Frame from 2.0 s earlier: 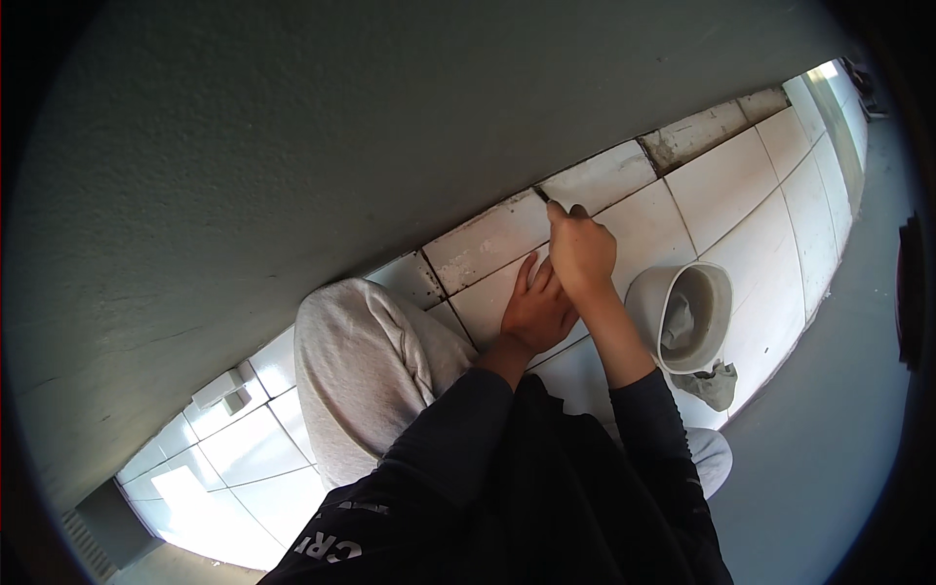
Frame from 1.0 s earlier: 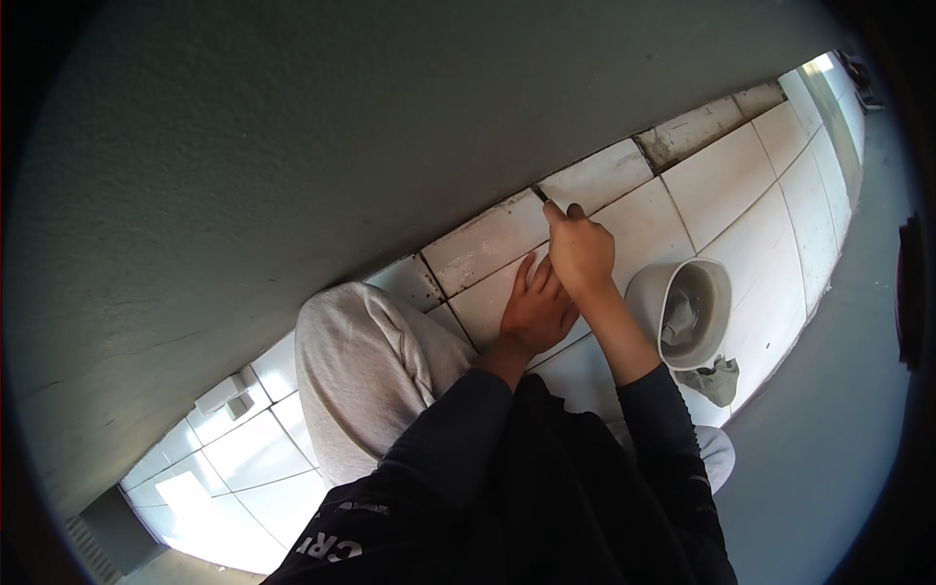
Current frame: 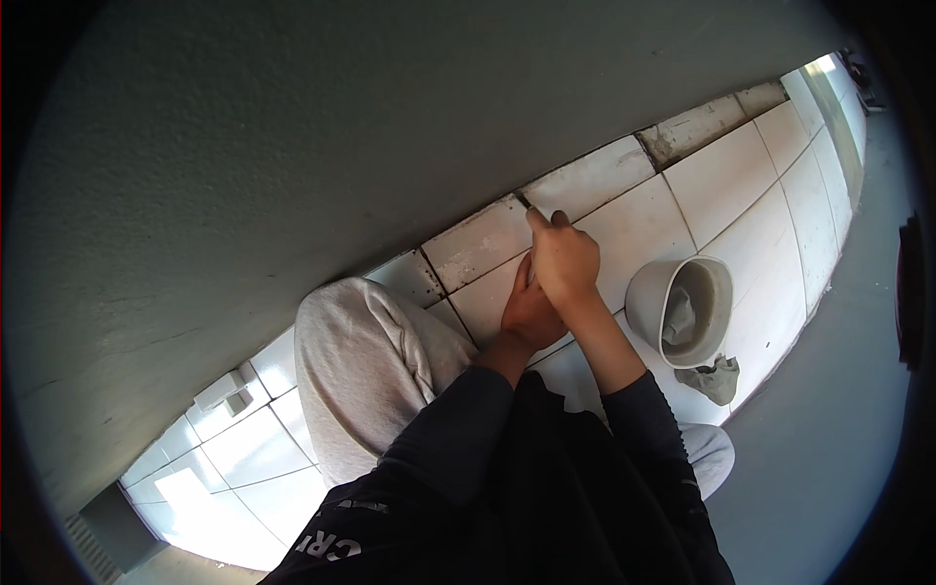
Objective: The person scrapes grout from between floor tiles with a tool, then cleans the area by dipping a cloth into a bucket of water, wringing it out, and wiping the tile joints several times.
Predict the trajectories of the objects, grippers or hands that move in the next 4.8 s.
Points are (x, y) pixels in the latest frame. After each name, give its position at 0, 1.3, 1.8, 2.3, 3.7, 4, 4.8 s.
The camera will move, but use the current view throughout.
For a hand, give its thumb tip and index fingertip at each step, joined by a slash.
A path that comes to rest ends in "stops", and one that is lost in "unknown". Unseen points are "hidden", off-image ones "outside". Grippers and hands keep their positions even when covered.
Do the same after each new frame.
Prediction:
small yellow-handled scraping brush: (526, 205) (507, 217) (578, 183) (555, 192) hidden (776, 339) hidden
left hand: (581, 303)/(583, 267) (581, 302)/(580, 266) (578, 301)/(581, 267) (576, 303)/(576, 264) (552, 248)/(558, 250) (568, 268)/(576, 271) (602, 326)/(602, 324)
right hand: (547, 229)/(547, 223) (540, 231)/(537, 222) (576, 210)/(576, 203) (563, 218)/(560, 209) unknown

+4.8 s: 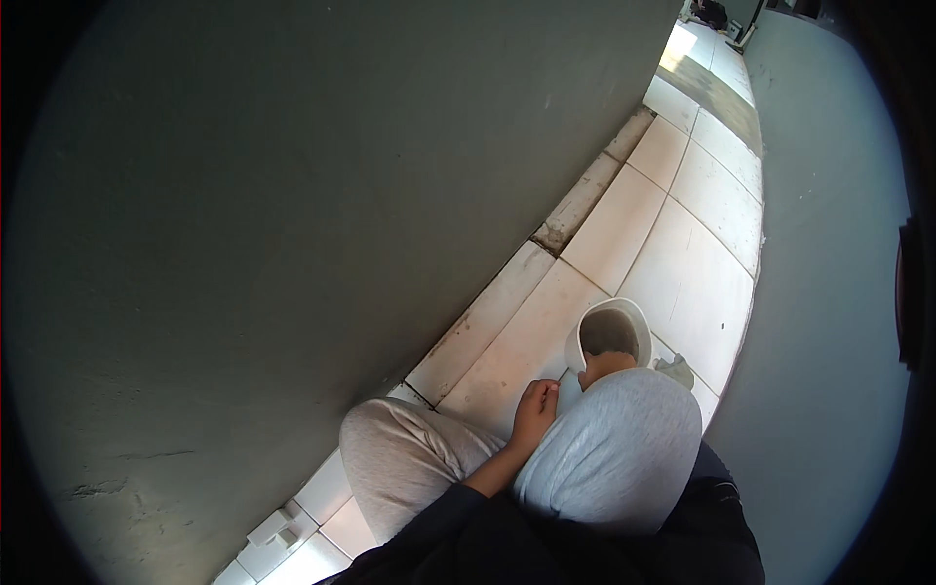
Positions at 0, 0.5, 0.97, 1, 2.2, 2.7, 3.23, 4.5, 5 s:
small yellow-handled scraping brush: hidden hidden (635, 343) (637, 340) (512, 279) (523, 267) (514, 277) (514, 278) (534, 257)
small white plastic bucket with handle: (608, 338) (621, 319) stops
left hand: (556, 386)/(558, 385) (545, 383)/(541, 368) (542, 370)/(531, 351) (542, 370)/(531, 351) (545, 359)/(532, 339) stops
right hand: (580, 376)/(591, 360) (611, 365)/(607, 349) (631, 364)/(631, 339) (634, 359)/(634, 336) (521, 298)/(517, 285) (530, 288)/(527, 276) (524, 294)/(521, 285) (526, 293)/(523, 283) (536, 277)/(534, 267)

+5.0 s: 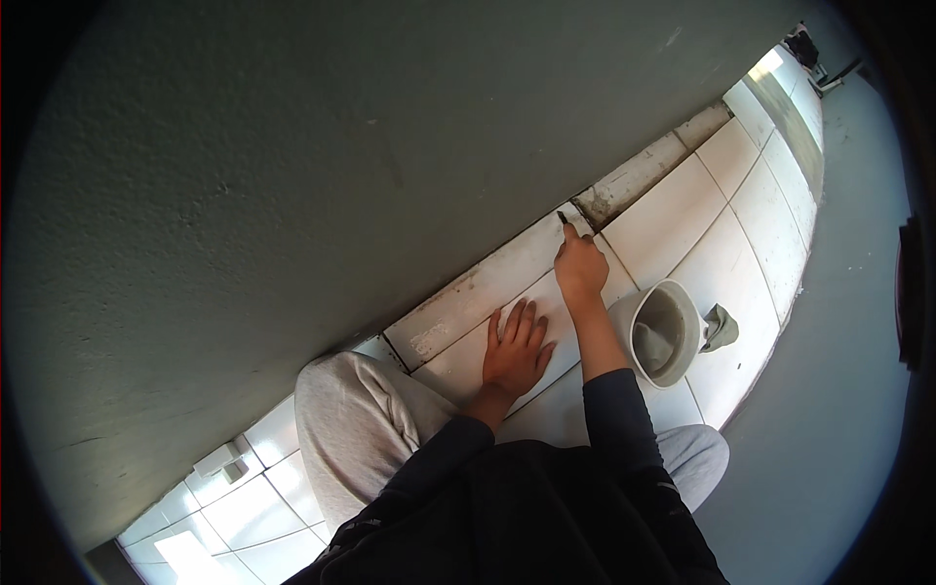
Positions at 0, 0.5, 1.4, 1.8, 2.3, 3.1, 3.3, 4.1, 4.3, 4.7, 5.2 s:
small yellow-handled scraping brush: (566, 224) (562, 229) (575, 223) (574, 219) (571, 225) (578, 215) (575, 219) (577, 236) stops
right hand: (563, 247)/(563, 235) (568, 245)/(567, 232) (580, 234)/(578, 230) (576, 232)/(575, 227) (575, 235)/(575, 231) (580, 229)/(580, 227) (578, 230)/(578, 227) (576, 255)/(580, 244) stops

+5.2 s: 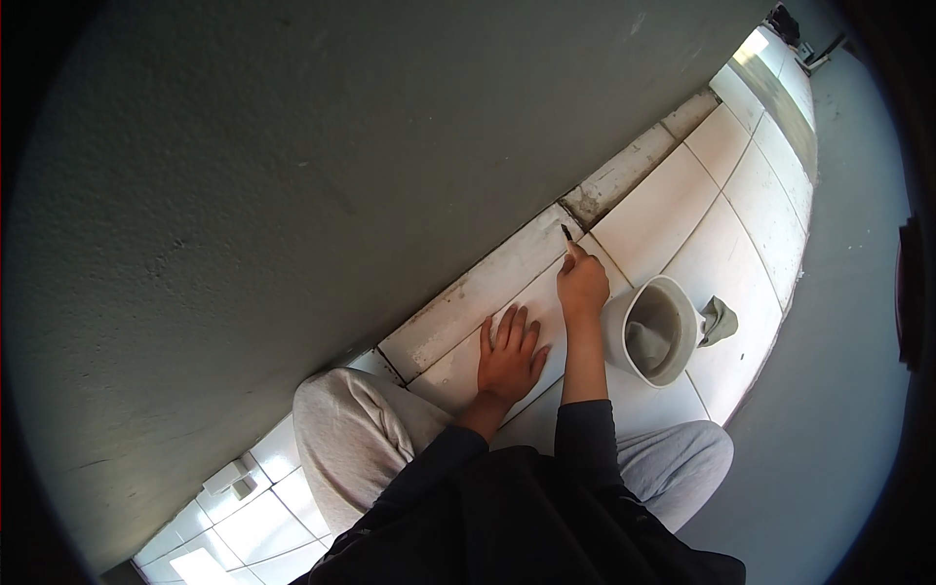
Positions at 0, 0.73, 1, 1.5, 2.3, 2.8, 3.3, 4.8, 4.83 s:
small yellow-handled scraping brush: (570, 241) (577, 230) (577, 235) (576, 232) (580, 227) (579, 234) (567, 248) (567, 387) (567, 387)
right hand: (571, 258)/(572, 244) (577, 244)/(578, 239) (579, 245)/(580, 240) (579, 245)/(580, 235) (579, 247)/(581, 239) (578, 253)/(581, 244) (570, 262)/(576, 250) (664, 319)/(665, 300) (691, 314)/(694, 295)

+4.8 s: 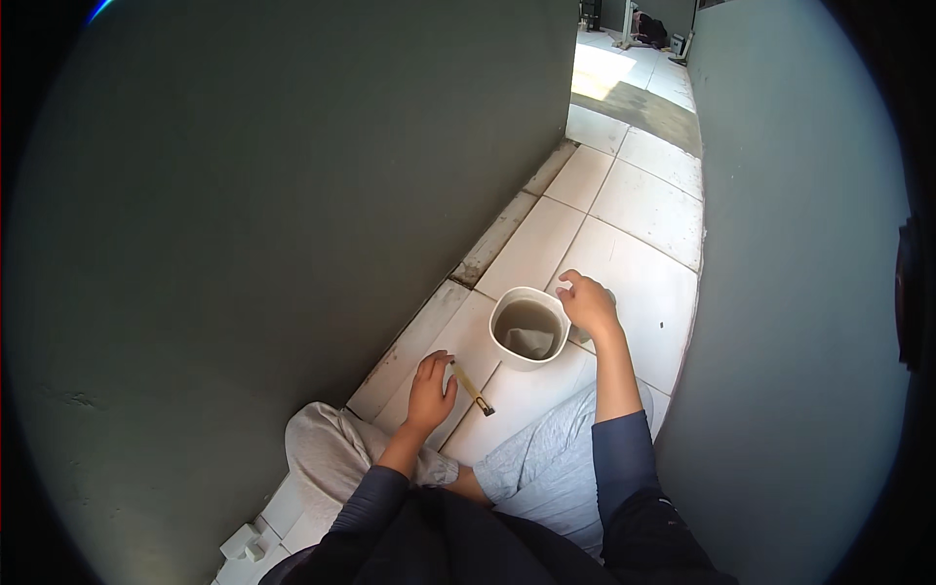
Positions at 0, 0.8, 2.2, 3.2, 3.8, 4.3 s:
wet gray wiping cloth: (529, 341) (540, 329) (527, 307) (538, 304) (529, 314) (522, 304)
left hand: (452, 377)/(450, 357) (530, 328)/(537, 318) (538, 346)/(531, 312) (533, 335)/(521, 314) (529, 326)/(532, 305) (519, 322)/(513, 316)
right hand: (553, 304)/(555, 292) (559, 306)/(555, 295) (541, 296)/(544, 285) (550, 291)/(545, 279) (523, 343)/(528, 318) (524, 304)/(519, 299)

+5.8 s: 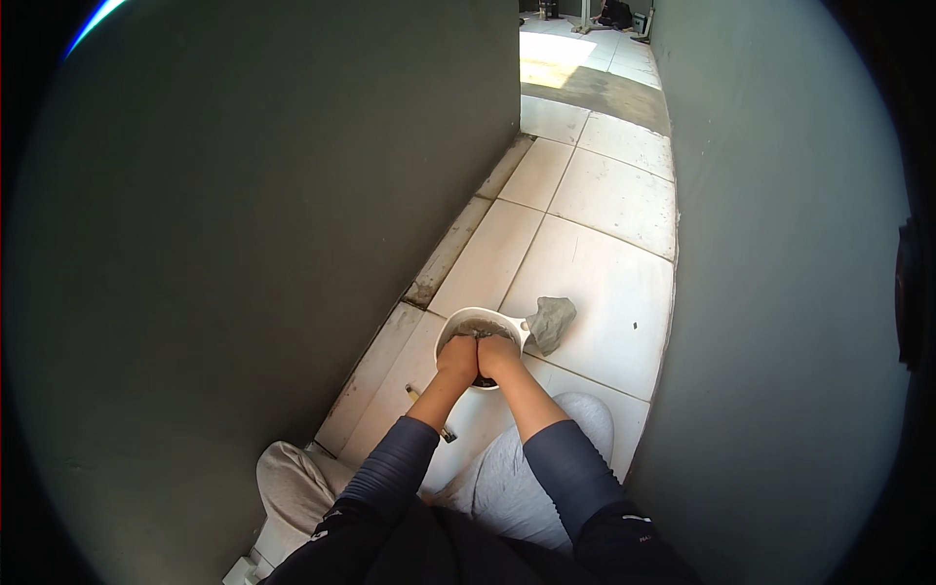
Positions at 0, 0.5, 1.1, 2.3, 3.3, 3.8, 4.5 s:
wet gray wiping cloth: (477, 335) (473, 339) (479, 320) (476, 320) (474, 330) (406, 401) (417, 398)
left hand: (471, 348)/(472, 351) (469, 340)/(470, 340) (469, 316)/(472, 299) (468, 319)/(465, 295) (427, 360)/(417, 326) (420, 404)/(415, 391) (410, 399)/(405, 383)
right hand: (485, 359)/(483, 355) (478, 357)/(476, 346) (473, 322)/(475, 319) (467, 318)/(475, 336) (459, 325)/(470, 330) (404, 388)/(409, 381) (436, 382)/(436, 372)

